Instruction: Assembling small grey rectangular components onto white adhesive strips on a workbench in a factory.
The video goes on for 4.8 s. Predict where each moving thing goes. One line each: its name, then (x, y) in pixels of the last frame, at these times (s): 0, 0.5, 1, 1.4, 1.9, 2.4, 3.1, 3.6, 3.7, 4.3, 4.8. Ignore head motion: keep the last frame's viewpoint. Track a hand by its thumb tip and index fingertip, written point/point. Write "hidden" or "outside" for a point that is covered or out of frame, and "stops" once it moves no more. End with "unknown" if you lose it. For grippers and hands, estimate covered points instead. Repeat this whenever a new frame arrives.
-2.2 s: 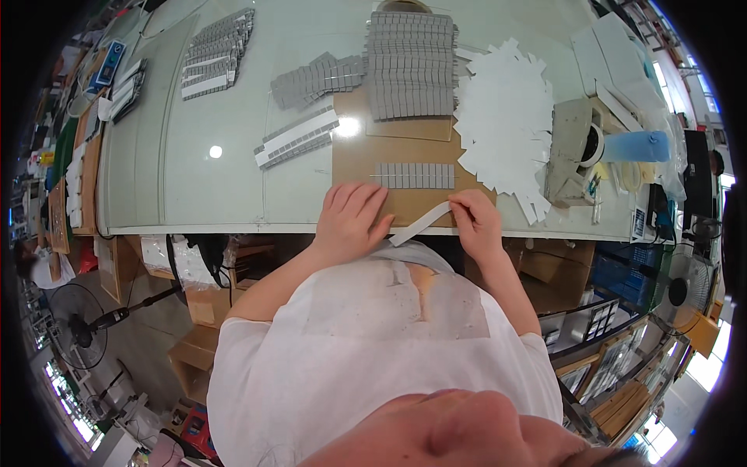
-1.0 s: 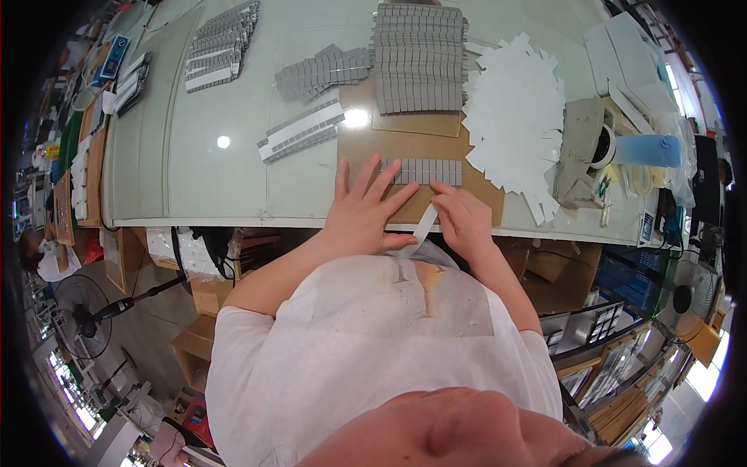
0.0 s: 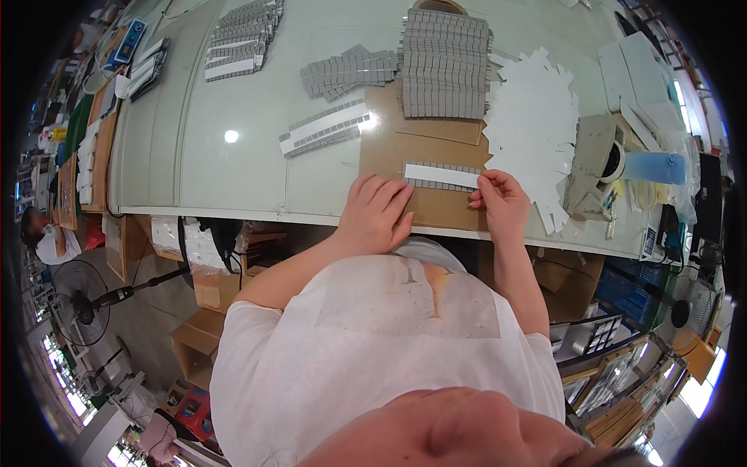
small piece of clear tape: hidden hidden hidden hidden hidden hidden hidden hidden hidden (427, 218) (448, 178)
left hand: (406, 217)/(410, 189) (406, 215)/(409, 189) (405, 213)/(409, 188) (403, 213)/(408, 188) (419, 228)/(427, 191) (421, 233)/(427, 189) (413, 233)/(421, 191) (409, 228)/(415, 205) (411, 228)/(417, 206) (420, 226)/(413, 222) (430, 180)/(425, 173)
right hand: (480, 178)/(480, 174) (476, 176)/(475, 172) (479, 178)/(480, 171) (517, 207)/(520, 201) (460, 211)/(471, 184) (456, 209)/(467, 183) (602, 205)/(616, 206) (615, 227)/(614, 225) (597, 241)/(595, 241) (439, 227)/(439, 217) (465, 184)/(470, 187)

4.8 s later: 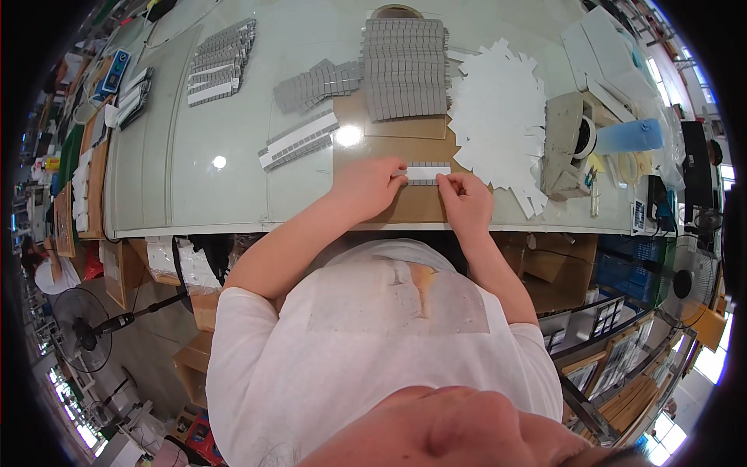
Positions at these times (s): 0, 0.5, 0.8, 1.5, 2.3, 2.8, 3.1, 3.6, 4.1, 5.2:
row of grey rectangular components: (416, 174) (411, 174) (413, 173) (410, 173) (338, 211) (294, 142) stops
white adhesive strip: (417, 173) (411, 173) (413, 173) (410, 171) (338, 212) (293, 140) stops
row of grey rectangular components: hidden hidden hidden hidden hidden hidden (411, 138) (412, 138) (421, 152) (405, 190)
left hand: (403, 180)/(399, 173) (402, 182)/(389, 178) (397, 181)/(383, 179) (380, 226)/(381, 184) (321, 226)/(331, 229) (266, 157)/(256, 180) (313, 188)/(302, 202) (360, 203)/(351, 208) (364, 197)/(354, 201) (373, 232)/(375, 207)
right hand: (439, 180)/(445, 182) (419, 202)/(425, 180) (436, 206)/(447, 180) (405, 209)/(411, 179) (385, 191)/(389, 150) (382, 108)/(407, 70) (447, 131)/(461, 110) (454, 142)/(454, 138) (467, 165)/(467, 158) (484, 228)/(488, 219)

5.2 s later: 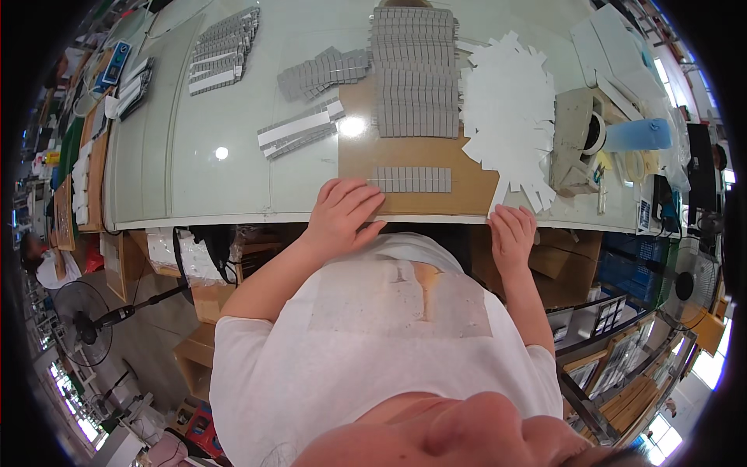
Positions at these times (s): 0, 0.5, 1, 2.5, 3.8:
white adhesive strip: (501, 190) (474, 228) (437, 233) (435, 236) (430, 236)
left hand: (378, 223)/(381, 197) (420, 223)/(428, 199) (422, 223)/(431, 193) (406, 225)/(413, 200) (375, 223)/(382, 200)
right hand: (491, 221)/(496, 212) (500, 195)/(497, 194) (444, 206)/(448, 203) (441, 213)/(445, 210) (440, 217)/(443, 213)

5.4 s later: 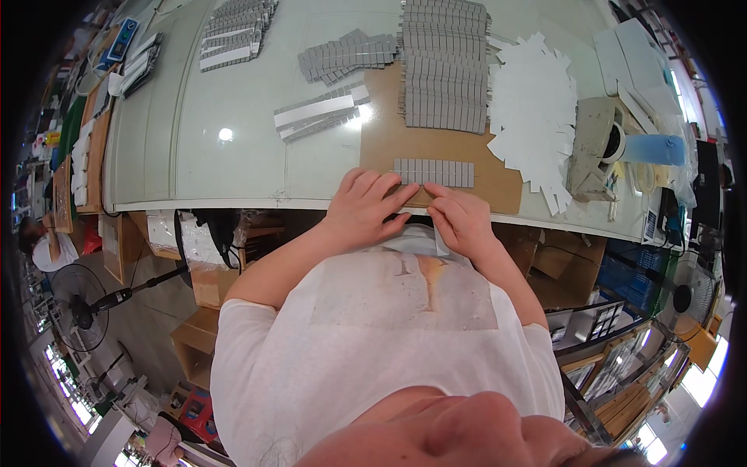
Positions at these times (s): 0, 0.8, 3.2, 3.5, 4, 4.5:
white adhesive strip: (440, 239) (437, 182) (435, 170) stops
left hand: (402, 216)/(416, 189) (397, 210)/(403, 188) (439, 224)/(455, 193) (439, 224)/(456, 190) (437, 222)/(453, 193) (393, 213)/(401, 205)
right hand: (432, 209)/(436, 206) (478, 178)/(476, 170) (457, 201)/(464, 176) (455, 201)/(460, 175) (470, 202)/(476, 182) (601, 186)/(606, 189)

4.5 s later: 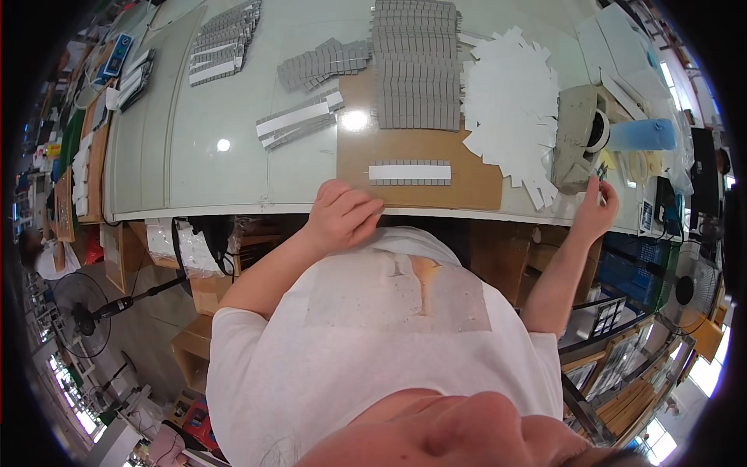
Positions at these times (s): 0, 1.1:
left hand: (373, 214)/(379, 205) (413, 228)/(405, 214)
right hand: (588, 177)/(594, 180) (421, 229)/(426, 224)

